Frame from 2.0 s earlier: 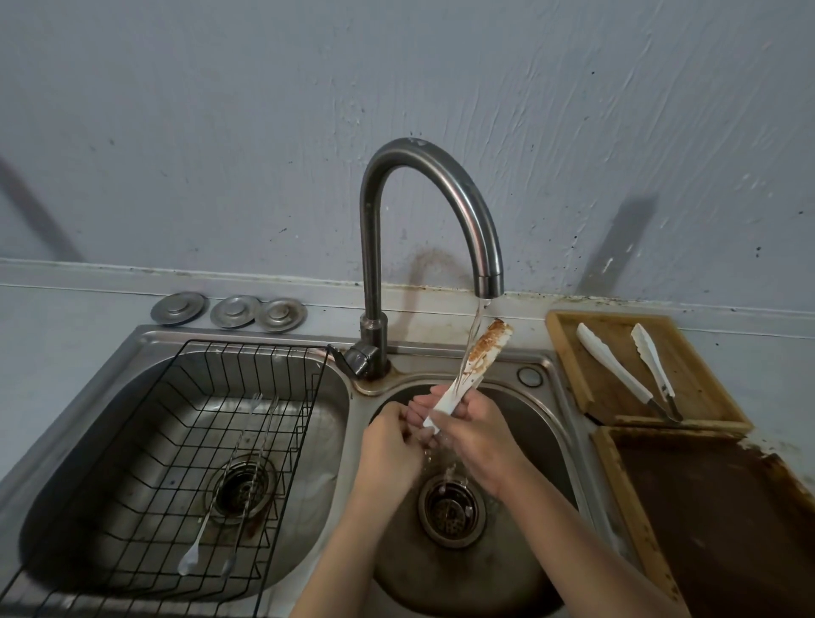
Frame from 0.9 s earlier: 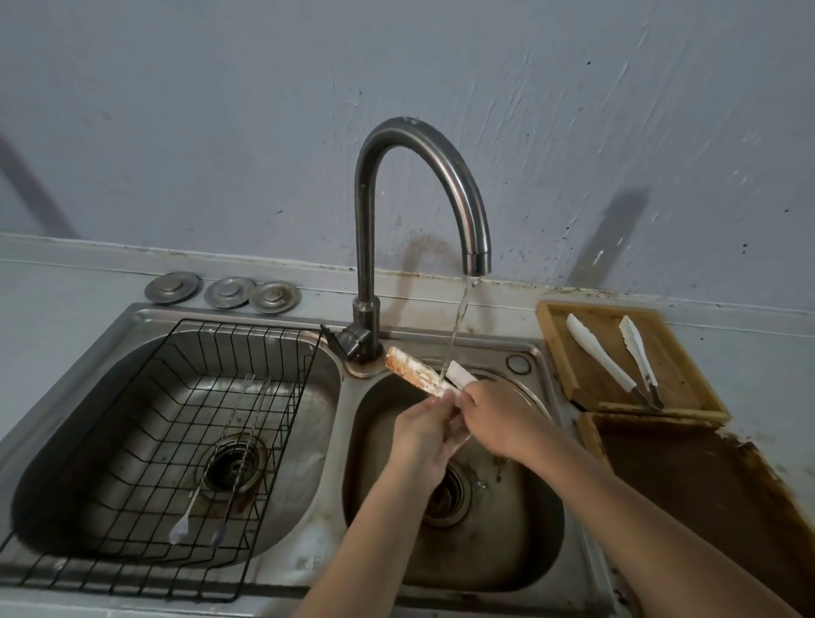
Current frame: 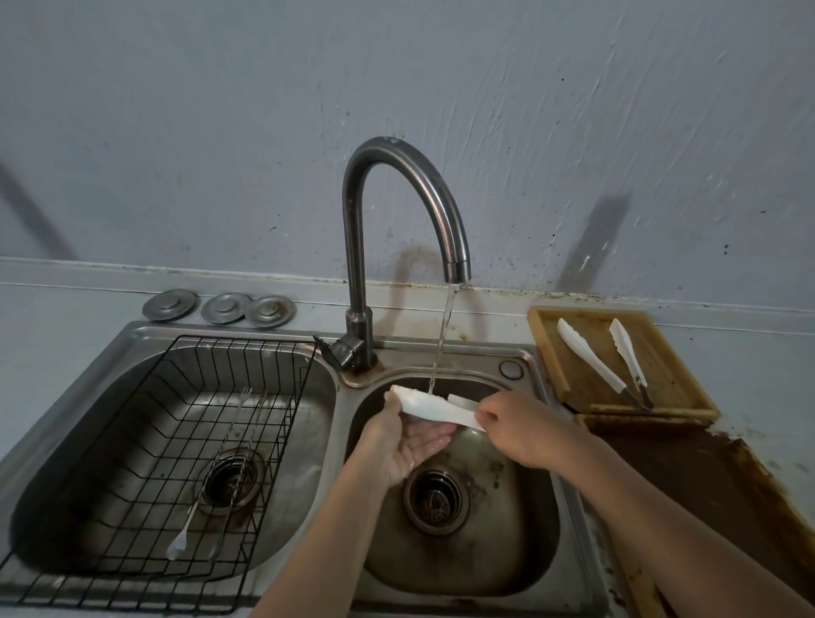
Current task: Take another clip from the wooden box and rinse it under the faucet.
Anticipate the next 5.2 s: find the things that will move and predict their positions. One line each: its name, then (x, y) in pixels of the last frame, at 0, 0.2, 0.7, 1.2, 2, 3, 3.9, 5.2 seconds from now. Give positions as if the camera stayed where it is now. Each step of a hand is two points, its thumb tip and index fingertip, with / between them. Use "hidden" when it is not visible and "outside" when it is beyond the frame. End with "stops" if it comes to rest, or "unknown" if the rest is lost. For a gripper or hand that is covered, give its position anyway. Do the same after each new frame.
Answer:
white plastic tongs: (465, 413) (465, 415) (466, 417) (484, 420) (499, 385) (497, 398) (492, 427) (455, 371)
left hand: (400, 389)/(434, 418) (444, 402)/(449, 424) (411, 388)/(442, 419) (410, 398)/(439, 424) (416, 374)/(420, 375) (426, 392)/(430, 394) (459, 397)/(443, 383) (427, 384)/(443, 371)
right hand: (473, 411)/(479, 435) (478, 415)/(482, 433) (480, 416)/(490, 441) (505, 424)/(521, 452) (524, 385)/(539, 373) (521, 408)/(524, 418) (504, 434)/(495, 470) (449, 400)/(443, 392)

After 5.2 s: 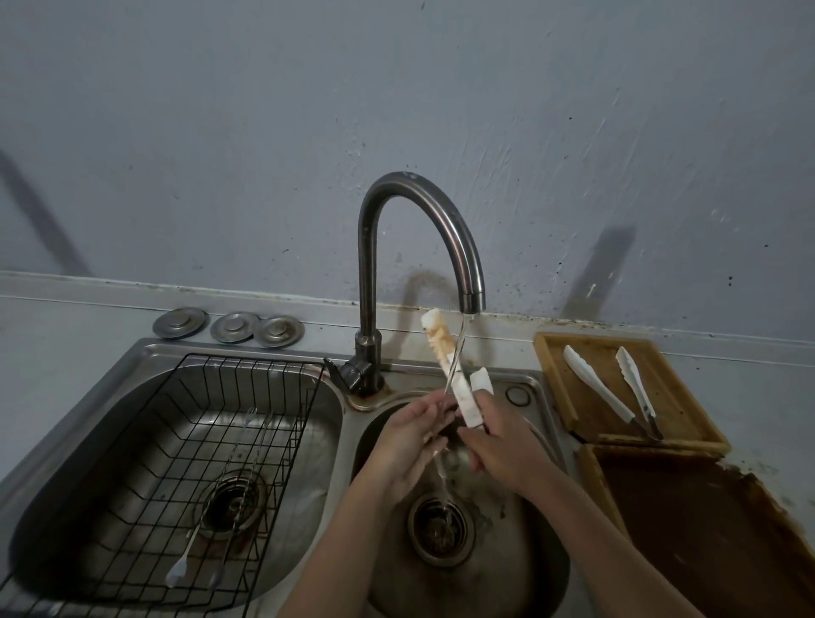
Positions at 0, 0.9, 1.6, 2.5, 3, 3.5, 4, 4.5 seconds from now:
white plastic tongs: (466, 398) (445, 422) (465, 447) (481, 458) (493, 452) (507, 422) (514, 444) (502, 456)
left hand: (436, 410)/(453, 397) (443, 434)/(450, 426) (454, 427)/(461, 436) (429, 422)/(441, 441) (439, 426)/(444, 440) (429, 404)/(444, 416) (432, 415)/(454, 422) (433, 384)/(453, 386)
right hand: (459, 427)/(454, 419) (446, 429)/(451, 452) (468, 445)/(480, 479) (495, 461)/(513, 494) (499, 466)/(503, 471) (539, 450)/(534, 425) (540, 457)/(539, 457) (509, 470)/(514, 496)

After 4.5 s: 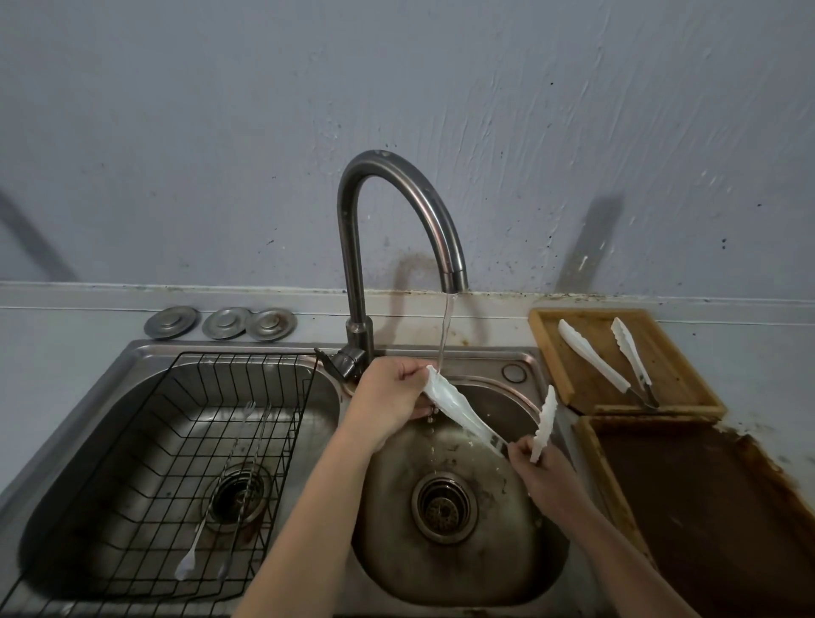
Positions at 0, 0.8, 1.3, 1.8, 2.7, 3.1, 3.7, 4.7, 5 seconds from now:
white plastic tongs: (497, 433) (458, 437) (472, 441) (479, 434) (430, 400) (436, 396) (440, 400) (467, 433) (473, 395)
metal faucet lever: (336, 364) (336, 364) (336, 364) (336, 364) (336, 364) (336, 364) (336, 364) (341, 354) (346, 351)
left hand: (424, 367)/(443, 367) (433, 386)/(432, 376) (433, 369)/(444, 372) (450, 358)/(462, 375) (410, 413)/(431, 401) (425, 410)/(449, 401) (412, 418)/(428, 414) (342, 360)/(330, 354) (342, 361)/(333, 351)
right hand: (505, 446)/(512, 472) (460, 409)/(460, 474) (477, 418)/(478, 473) (485, 411)/(487, 471) (433, 363)/(430, 338) (417, 346)/(419, 325) (445, 365)/(438, 352) (466, 391)/(448, 435) (463, 390)/(464, 406)

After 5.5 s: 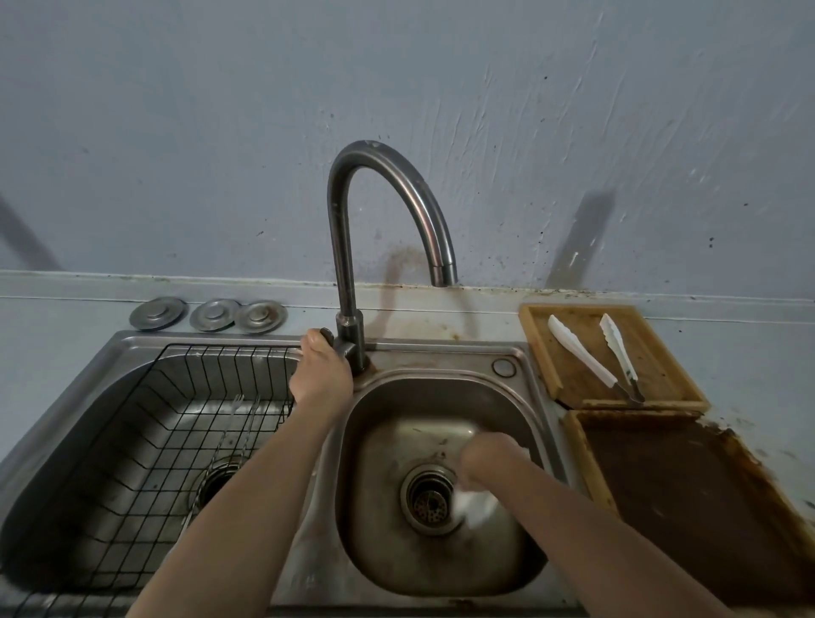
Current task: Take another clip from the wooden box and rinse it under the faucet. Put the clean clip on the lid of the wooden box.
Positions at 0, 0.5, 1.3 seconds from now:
white plastic tongs: (484, 484) (476, 475) (591, 360)
left hand: (334, 352)/(326, 343) (358, 359)/(332, 345) (550, 390)/(567, 364)
right hand: (449, 464)/(468, 463) (466, 454)/(481, 462) (583, 363)/(612, 332)

